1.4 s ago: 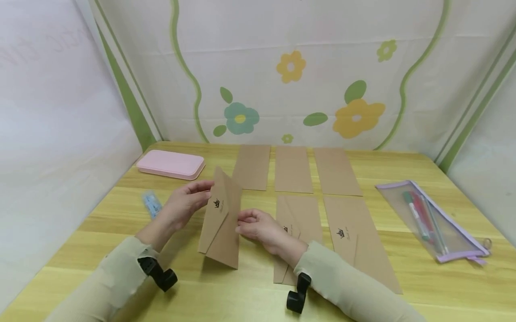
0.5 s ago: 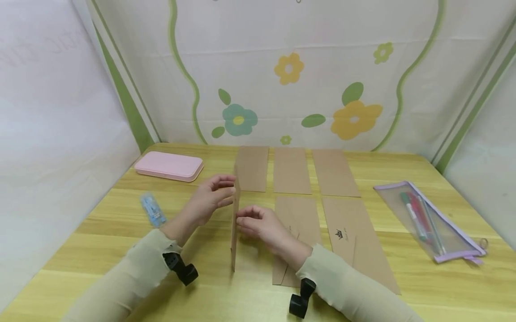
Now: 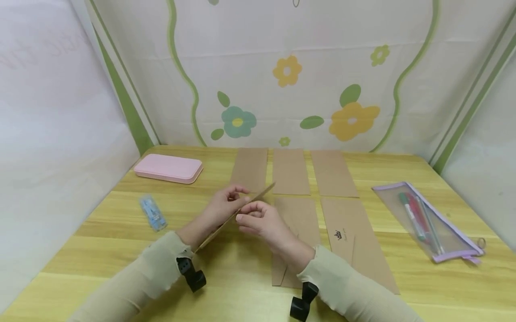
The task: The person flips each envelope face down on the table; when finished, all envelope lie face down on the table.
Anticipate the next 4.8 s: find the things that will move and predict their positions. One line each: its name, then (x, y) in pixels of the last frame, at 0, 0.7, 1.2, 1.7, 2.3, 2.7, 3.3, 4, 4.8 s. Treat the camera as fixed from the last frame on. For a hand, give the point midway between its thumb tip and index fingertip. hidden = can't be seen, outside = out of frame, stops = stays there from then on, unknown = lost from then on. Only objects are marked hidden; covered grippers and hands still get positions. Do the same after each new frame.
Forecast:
brown paper envelope: (236, 215) (237, 225) (240, 229) (240, 220) (239, 219) (238, 223) (237, 230) (236, 234) (240, 236)
left hand: (248, 197) (252, 206) (250, 210) (232, 211) (218, 211) (218, 214) (219, 219) (218, 223) (250, 212)
right hand: (238, 217) (246, 221) (255, 225) (259, 225) (259, 223) (260, 216) (260, 224) (259, 226) (282, 215)

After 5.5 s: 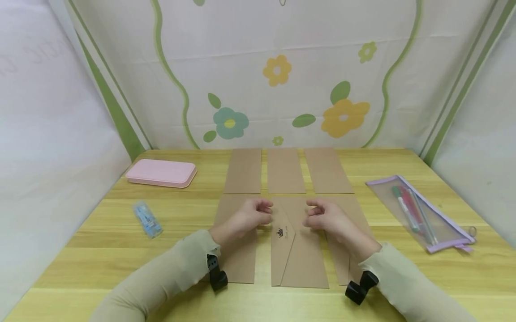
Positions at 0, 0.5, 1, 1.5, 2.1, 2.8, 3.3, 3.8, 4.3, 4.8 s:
brown paper envelope: (295, 239) (295, 239) (295, 238) (295, 236) (286, 231) (279, 227) (277, 225) (279, 225) stops
left hand: (272, 214) (274, 215) (273, 214) (272, 211) (268, 199) (269, 188) (274, 186) (277, 187) (277, 189) (279, 191)
right hand: (306, 213) (309, 217) (311, 217) (310, 215) (300, 213) (285, 215) (278, 216) (287, 204) (278, 210) (277, 213)

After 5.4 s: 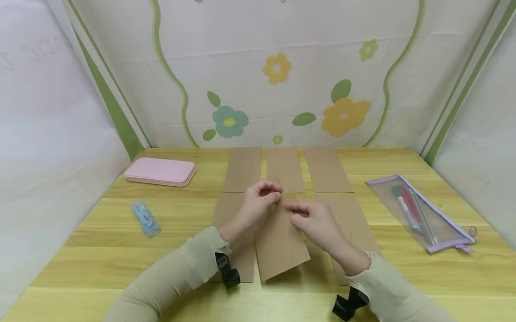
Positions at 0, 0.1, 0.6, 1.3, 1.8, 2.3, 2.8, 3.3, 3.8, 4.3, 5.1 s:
brown paper envelope: (279, 228) (280, 225) (283, 210) (285, 214) (289, 231) (293, 233) stops
left hand: (280, 193) (278, 193) (262, 196) (261, 199) (265, 214) (268, 217) (270, 212) (295, 209) (316, 213) (324, 216) (324, 213)
right hand: (289, 212) (292, 210) (305, 206) (309, 208) (307, 219) (308, 223) (315, 216) (338, 208) (362, 211) (368, 217) (363, 215)

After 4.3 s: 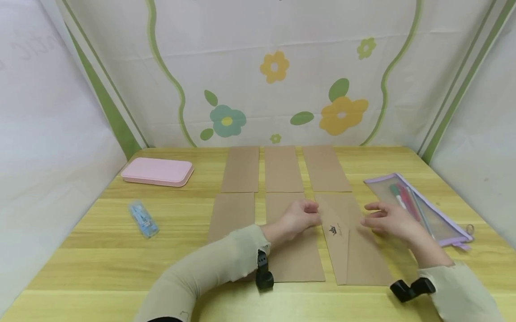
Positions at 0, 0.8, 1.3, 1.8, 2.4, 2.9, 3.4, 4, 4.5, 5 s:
brown paper envelope: (347, 235) (346, 233) (337, 229) (334, 226) (336, 224) (335, 224) (338, 227) (339, 227) (341, 226) (345, 224)
left hand: (323, 215) (322, 212) (318, 203) (323, 194) (333, 193) (336, 193) (338, 194) (336, 193) (337, 192) (340, 196)
right hand: (366, 216) (361, 214) (350, 211) (338, 211) (334, 214) (336, 211) (346, 212) (338, 214) (342, 214) (352, 213)

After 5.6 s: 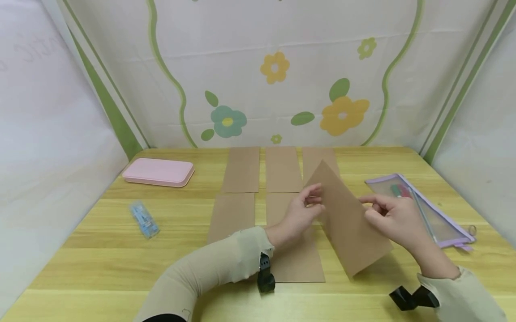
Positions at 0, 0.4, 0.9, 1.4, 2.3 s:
brown paper envelope: (348, 219) (348, 209) (350, 204) (349, 211) (348, 233)
left hand: (325, 197) (317, 198) (317, 196) (316, 194) (318, 214)
right hand: (366, 208) (377, 202) (378, 198) (371, 200) (367, 227)

